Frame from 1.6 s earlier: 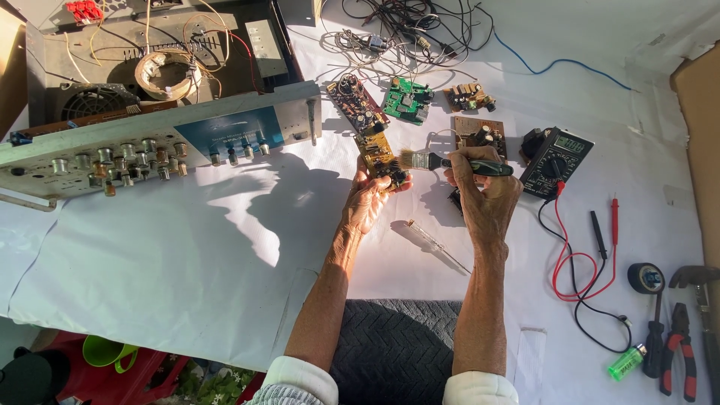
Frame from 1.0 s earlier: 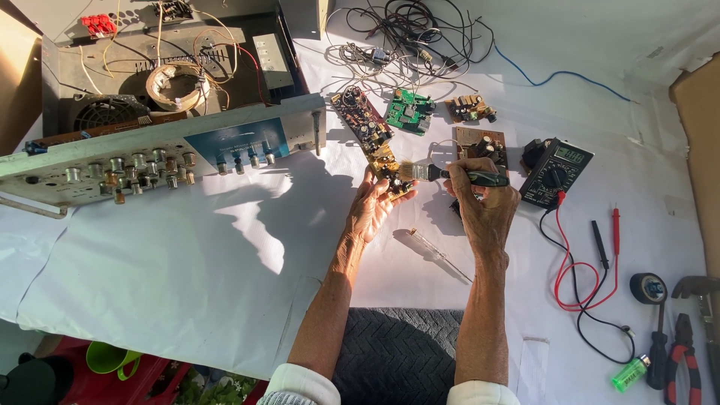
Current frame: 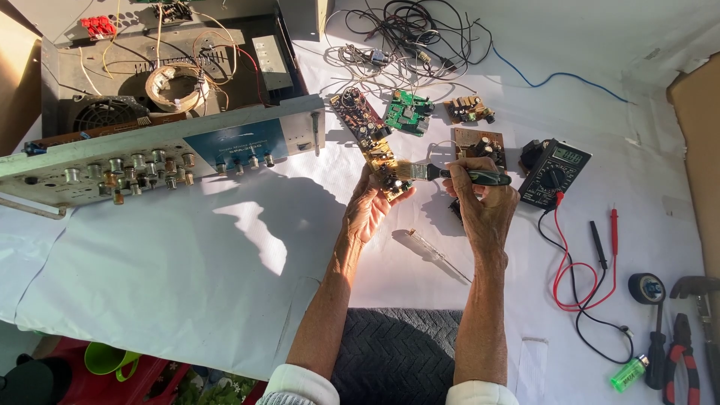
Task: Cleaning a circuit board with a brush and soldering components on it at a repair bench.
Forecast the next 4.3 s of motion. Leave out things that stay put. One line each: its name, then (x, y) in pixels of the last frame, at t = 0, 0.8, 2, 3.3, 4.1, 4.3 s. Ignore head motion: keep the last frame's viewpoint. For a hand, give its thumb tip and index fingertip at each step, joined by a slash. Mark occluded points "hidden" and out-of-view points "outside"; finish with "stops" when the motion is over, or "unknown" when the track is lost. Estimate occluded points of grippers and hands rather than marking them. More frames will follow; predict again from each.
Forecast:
small paintbrush: (450, 173) (442, 177) (450, 177) (437, 179) stops
left hand: (374, 175)/(375, 154) (380, 175)/(381, 151) (383, 177)/(388, 154) stops
right hand: (455, 163)/(452, 166) (444, 168)/(440, 172) (456, 168)/(459, 171) (440, 171)/(442, 178) stops

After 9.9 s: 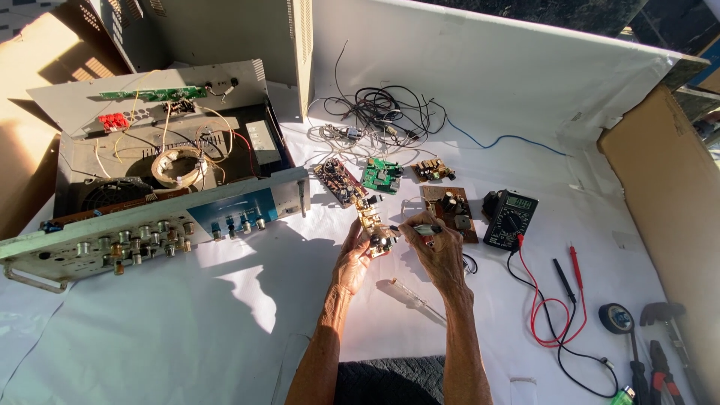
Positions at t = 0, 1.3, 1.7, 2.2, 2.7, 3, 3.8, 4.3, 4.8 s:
small paintbrush: (406, 228) (409, 226) (421, 223) (416, 226) (409, 227) (411, 226) (405, 228) (396, 231) (394, 231)
left hand: (367, 235)/(365, 215) (366, 233)/(361, 214) (365, 232)/(362, 212) (358, 229)/(361, 212) (356, 229)/(363, 212) (355, 229)/(359, 214) (380, 242)/(364, 215) stops
right hand: (401, 226)/(403, 228) (410, 221)/(410, 224) (430, 219)/(422, 220) (423, 219)/(417, 220) (413, 222)/(409, 225) (414, 219)/(412, 223) (405, 222)/(404, 225) (395, 226)/(392, 230) (393, 231)/(391, 235)

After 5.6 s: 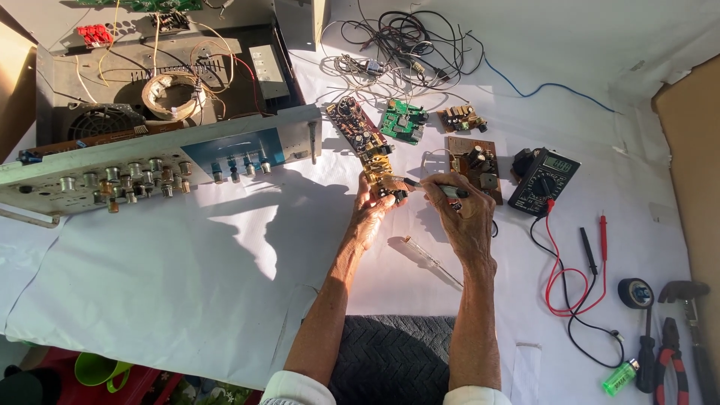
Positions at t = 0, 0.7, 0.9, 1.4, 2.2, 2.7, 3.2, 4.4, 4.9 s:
small paintbrush: (424, 187) (412, 192) (410, 190) (420, 192) (418, 188) (427, 183) (444, 179) (452, 179) (457, 179)
right hand: (426, 184)/(423, 184) (413, 192)/(410, 192) (411, 185)/(409, 188) (420, 191)/(420, 190) (416, 186)/(414, 187) (431, 176)/(427, 179) (452, 173)/(447, 176) (459, 171)/(453, 174) (466, 171)/(460, 175)

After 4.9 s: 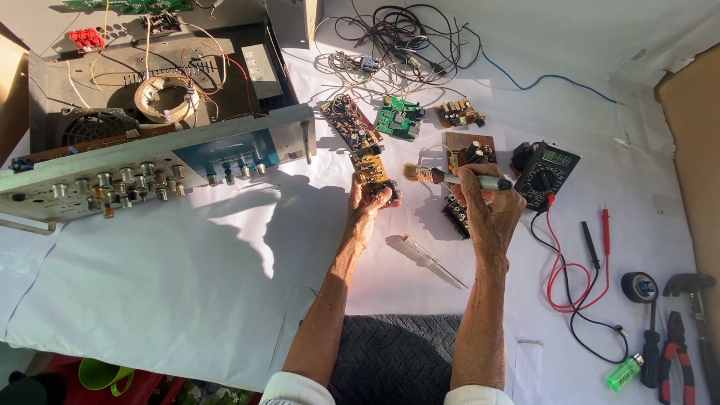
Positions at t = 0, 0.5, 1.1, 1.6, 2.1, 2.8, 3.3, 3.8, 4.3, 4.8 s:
small paintbrush: (453, 178) (449, 179) (451, 181) (451, 181) (453, 182) (441, 181) (431, 182) (427, 194) (420, 199) (413, 204)
left hand: (387, 188)/(370, 168) (388, 188)/(369, 166) (388, 190)/(365, 167) (390, 189)/(368, 165) (389, 191)/(366, 167) (392, 195)/(375, 168) (393, 200)/(373, 168) stops
right hand: (462, 170)/(457, 174) (454, 169)/(449, 174) (456, 171)/(451, 174) (457, 172)/(451, 174) (459, 172)/(453, 176) (445, 172)/(440, 174) (434, 177)/(430, 179) (423, 196)/(424, 195) (418, 204)/(413, 202) (407, 209)/(405, 210)

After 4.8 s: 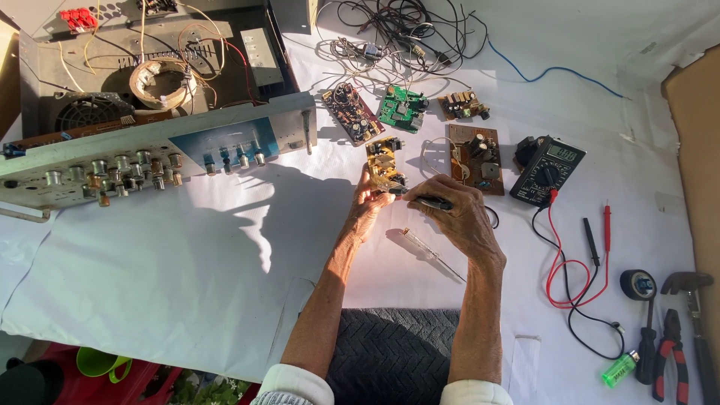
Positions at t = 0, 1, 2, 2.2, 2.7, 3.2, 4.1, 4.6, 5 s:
yellow circuit board: (385, 166) (381, 164) (379, 165) (379, 164) (377, 165) (374, 166) (365, 161) stops
small paintbrush: (414, 196) (425, 183) (435, 180) (413, 187) (413, 188) (437, 176) (417, 181) (406, 186) (405, 185)
left hand: (393, 195)/(375, 158) (390, 192)/(371, 158) (390, 193)/(374, 158) (388, 193)/(371, 158) (386, 187)/(364, 153) (384, 186)/(366, 153) (375, 173)/(364, 154) (371, 173)/(360, 158) (372, 175)/(361, 159)
right hand: (408, 201)/(406, 201) (421, 186)/(422, 186) (432, 178)/(436, 178) (411, 189)/(412, 187) (412, 189)/(410, 186) (434, 175)/(436, 176) (413, 174)/(413, 179) (401, 181)/(398, 185) (401, 182)/(397, 185)

